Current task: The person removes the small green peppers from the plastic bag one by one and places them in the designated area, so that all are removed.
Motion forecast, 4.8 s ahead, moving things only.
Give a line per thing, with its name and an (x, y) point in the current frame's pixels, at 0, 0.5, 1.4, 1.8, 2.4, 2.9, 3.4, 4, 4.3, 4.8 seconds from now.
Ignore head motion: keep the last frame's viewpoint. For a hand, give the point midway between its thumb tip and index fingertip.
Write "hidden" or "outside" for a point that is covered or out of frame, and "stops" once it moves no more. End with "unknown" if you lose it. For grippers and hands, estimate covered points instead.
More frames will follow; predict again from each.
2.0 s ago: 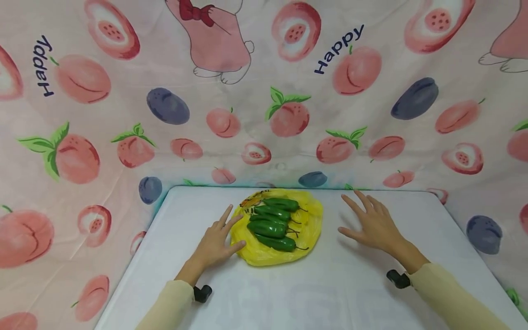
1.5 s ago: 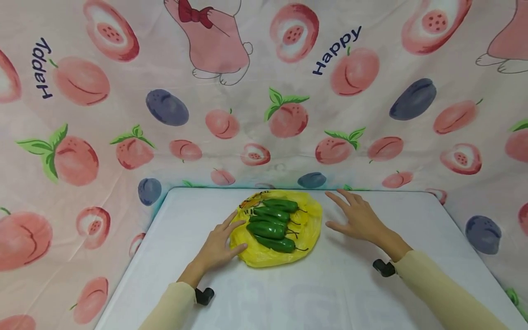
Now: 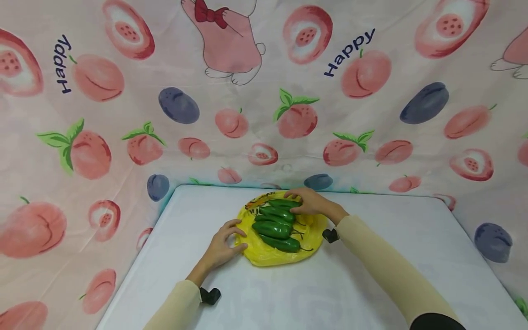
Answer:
green pepper: (285, 203) (283, 203) (284, 204) (286, 204) (289, 203) (296, 200) (313, 199) (340, 199) (350, 200) (352, 205)
right hand: (288, 203) (288, 206) (288, 207) (291, 206) (293, 205) (301, 202) (317, 201) (343, 202) (352, 203) (354, 208)

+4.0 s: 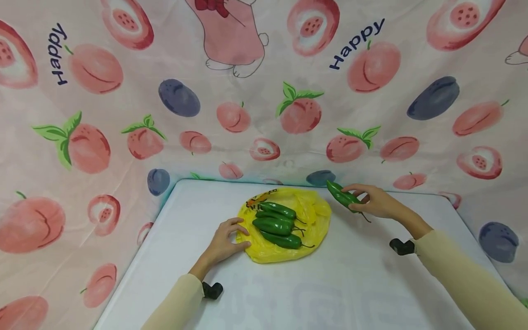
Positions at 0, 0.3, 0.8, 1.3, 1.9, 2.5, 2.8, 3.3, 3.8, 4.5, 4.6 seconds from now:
green pepper: (343, 196) (353, 198) (354, 203) (350, 206) (349, 209) stops
right hand: (346, 200) (355, 201) (358, 206) (352, 209) (350, 211) (349, 211) (348, 212) (350, 212) (355, 208) (352, 202) (352, 202)

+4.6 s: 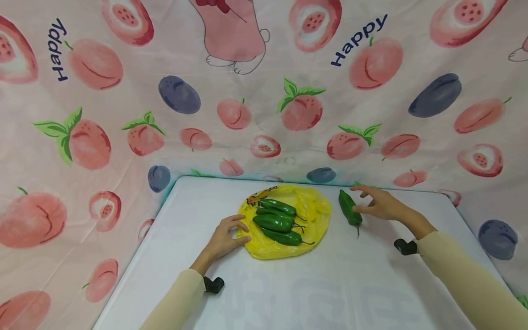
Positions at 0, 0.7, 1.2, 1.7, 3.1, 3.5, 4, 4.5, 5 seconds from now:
right hand: (352, 199) (337, 194) (321, 192) (306, 191) (279, 202) (277, 204) (277, 206) stops

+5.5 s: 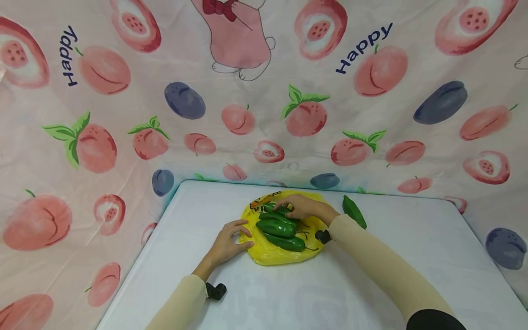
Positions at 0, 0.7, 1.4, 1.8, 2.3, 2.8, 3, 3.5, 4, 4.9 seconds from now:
green pepper: (280, 209) (279, 204) (284, 201) (294, 200) (310, 201) (327, 201) (336, 201) (356, 202) (370, 203) (374, 205)
right hand: (281, 214) (279, 207) (284, 202) (293, 201) (310, 201) (328, 203) (335, 203) (356, 203) (370, 204) (373, 205)

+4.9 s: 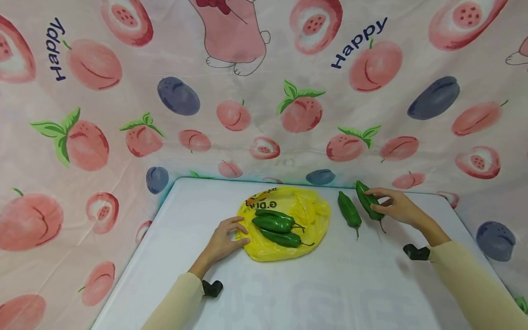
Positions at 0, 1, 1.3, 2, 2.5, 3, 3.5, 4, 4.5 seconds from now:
green pepper: (369, 201) (365, 208) stops

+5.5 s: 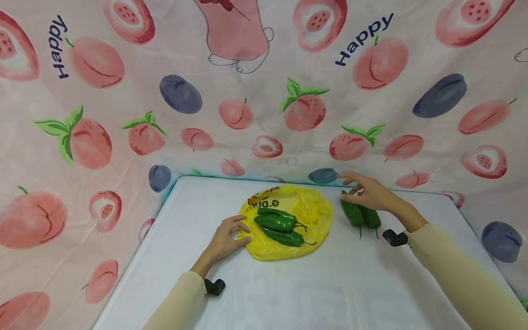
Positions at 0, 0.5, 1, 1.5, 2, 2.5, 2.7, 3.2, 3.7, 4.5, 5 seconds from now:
slender green pepper: (275, 212) (275, 212) (275, 212) (275, 212) (275, 212) (275, 212) (275, 212) (273, 212) (273, 212) (275, 208) (283, 204)
right hand: (339, 187) (322, 191) (304, 194) (291, 199) (284, 203) (278, 208) (277, 209) (277, 211) (278, 212) (280, 209) (285, 203)

